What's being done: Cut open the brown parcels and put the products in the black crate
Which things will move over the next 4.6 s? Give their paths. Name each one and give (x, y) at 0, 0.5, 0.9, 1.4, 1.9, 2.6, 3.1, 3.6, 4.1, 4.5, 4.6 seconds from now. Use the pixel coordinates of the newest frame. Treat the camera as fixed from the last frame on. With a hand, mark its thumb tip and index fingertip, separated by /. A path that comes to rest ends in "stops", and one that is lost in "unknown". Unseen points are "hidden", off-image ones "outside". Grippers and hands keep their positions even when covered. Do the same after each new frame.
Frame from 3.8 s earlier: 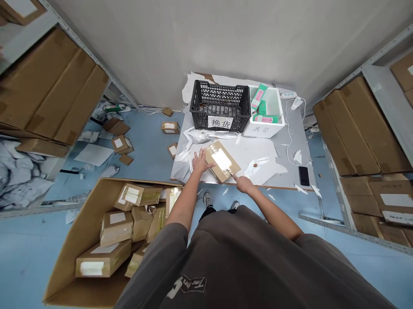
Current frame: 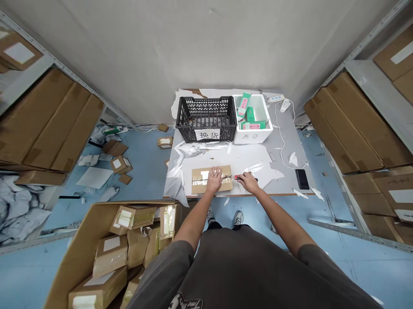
small brown cardboard parcel: (212, 179) (212, 178) (212, 177) (215, 179) (211, 170) (206, 168) (205, 168) (206, 167) (205, 170) stops
red and black utility knife: (243, 178) (247, 179) (232, 181) (228, 166) (226, 169) (232, 167) (231, 173) (233, 181) (238, 173) (235, 174) (233, 173)
left hand: (222, 177)/(222, 169) (222, 177)/(220, 169) (207, 177)/(203, 168) (208, 185)/(200, 178) (208, 184)/(216, 176) (214, 183)/(216, 169) (213, 183)/(215, 169) (214, 184)/(215, 169) (216, 171)/(219, 161) stops
right hand: (237, 179)/(237, 177) (242, 179)/(242, 178) (226, 180)/(233, 181) (222, 169)/(229, 168) (221, 172)/(228, 170) (227, 166)/(232, 165) (225, 174)/(231, 177) (223, 178)/(231, 182) (232, 169)/(236, 174) (232, 176)/(233, 174) (231, 175)/(232, 173)

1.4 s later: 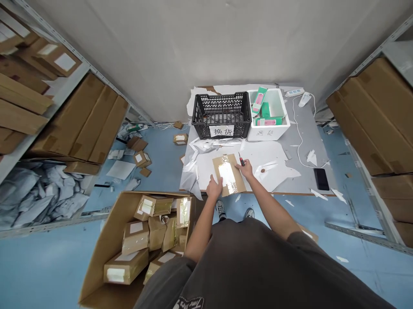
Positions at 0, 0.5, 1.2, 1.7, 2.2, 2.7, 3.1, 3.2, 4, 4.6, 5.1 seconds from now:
small brown cardboard parcel: (228, 174) (225, 165) (219, 163) (219, 163) (219, 162) (218, 164) (219, 166) (219, 166) (218, 167) (221, 165) (223, 166)
red and black utility knife: (242, 161) (240, 165) (246, 162) (245, 169) (247, 176) (252, 169) (248, 170) (247, 169) (263, 169) (273, 176) (274, 176)
left hand: (221, 179)/(214, 172) (221, 179)/(230, 171) (227, 177)/(230, 164) (226, 178)/(228, 164) (227, 178)/(228, 164) (229, 167)/(232, 157) (230, 165)/(232, 158) (231, 165)/(232, 159) (230, 166)/(231, 161) (231, 163)/(230, 156) (224, 165)/(222, 155)
right hand: (236, 164)/(243, 164) (235, 168)/(241, 166) (240, 161)/(245, 161) (238, 169)/(245, 173) (236, 173)/(244, 177) (246, 164)/(249, 170) (245, 171)/(246, 169) (245, 170)/(245, 168) (263, 161)/(262, 165) (276, 171)/(274, 172) (235, 172)/(240, 168)

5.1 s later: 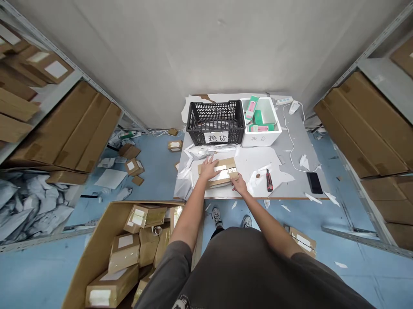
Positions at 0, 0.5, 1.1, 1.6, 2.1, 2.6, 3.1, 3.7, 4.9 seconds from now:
small brown cardboard parcel: (218, 173) (214, 175) (208, 171) (214, 167) (212, 168) (211, 175) (210, 172) stops
white translucent wrapping sheet: hidden hidden (198, 173) (198, 173) (198, 173) (198, 173) (197, 173) (210, 171) hidden
left hand: (219, 172)/(217, 161) (211, 186)/(203, 180) (197, 185)/(193, 173) (209, 173)/(211, 177) unknown
right hand: (231, 178)/(235, 174) (220, 163)/(223, 160) (217, 176)/(218, 163) (233, 168)/(234, 162) (229, 168)/(227, 167) (225, 175)/(227, 173) (207, 175)/(204, 173) (208, 156)/(204, 147) unknown

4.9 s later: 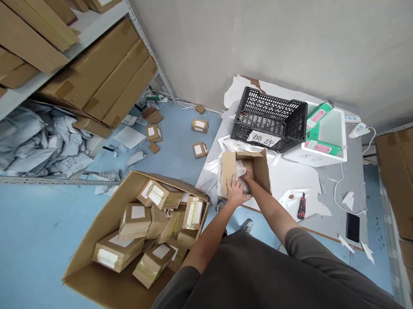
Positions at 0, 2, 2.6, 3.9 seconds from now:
small brown cardboard parcel: (244, 173) (234, 170) stops
left hand: (250, 196)/(244, 186) (266, 198)/(264, 190) (265, 190)/(270, 185) (258, 190)/(258, 182)

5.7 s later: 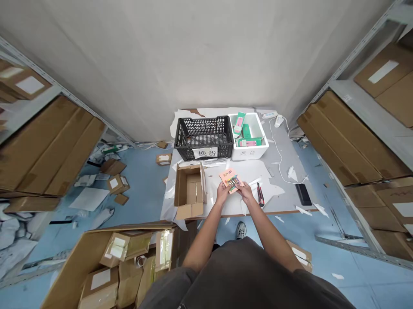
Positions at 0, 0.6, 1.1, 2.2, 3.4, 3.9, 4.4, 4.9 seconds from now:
white translucent wrapping sheet: (234, 200) (234, 200) (234, 200) (234, 200) (234, 200) (234, 200) (225, 194) (228, 202)
small peach-colored product pack: (230, 180) (226, 164) (220, 161) (220, 159) (207, 142) (213, 141) stops
left hand: (232, 183)/(229, 181) (222, 173)/(216, 163) (215, 168)/(217, 164) (217, 169)/(216, 161) (202, 140)/(202, 126) (208, 166)/(209, 152) (227, 206)/(225, 193) (224, 204)/(227, 200)
right hand: (235, 184)/(239, 184) (228, 174)/(231, 169) (227, 177)/(231, 165) (225, 173)/(228, 167) (213, 138)/(213, 125) (223, 164)/(224, 152) (228, 204)/(229, 192) (230, 204)/(227, 202)

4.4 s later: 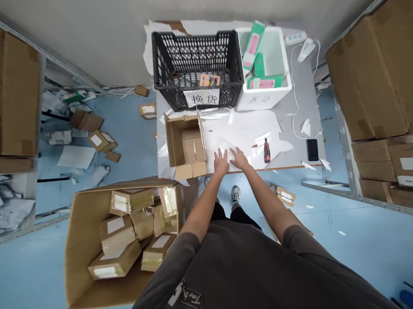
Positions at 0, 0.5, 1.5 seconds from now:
small brown cardboard parcel: (187, 146) (187, 146) (181, 152)
white translucent wrapping sheet: (226, 152) (229, 160) (187, 148)
left hand: (230, 164)/(227, 151) (226, 163)/(229, 158) (185, 172)/(187, 166)
right hand: (231, 162)/(231, 150) (233, 163)/(229, 160) (196, 176)/(191, 169)

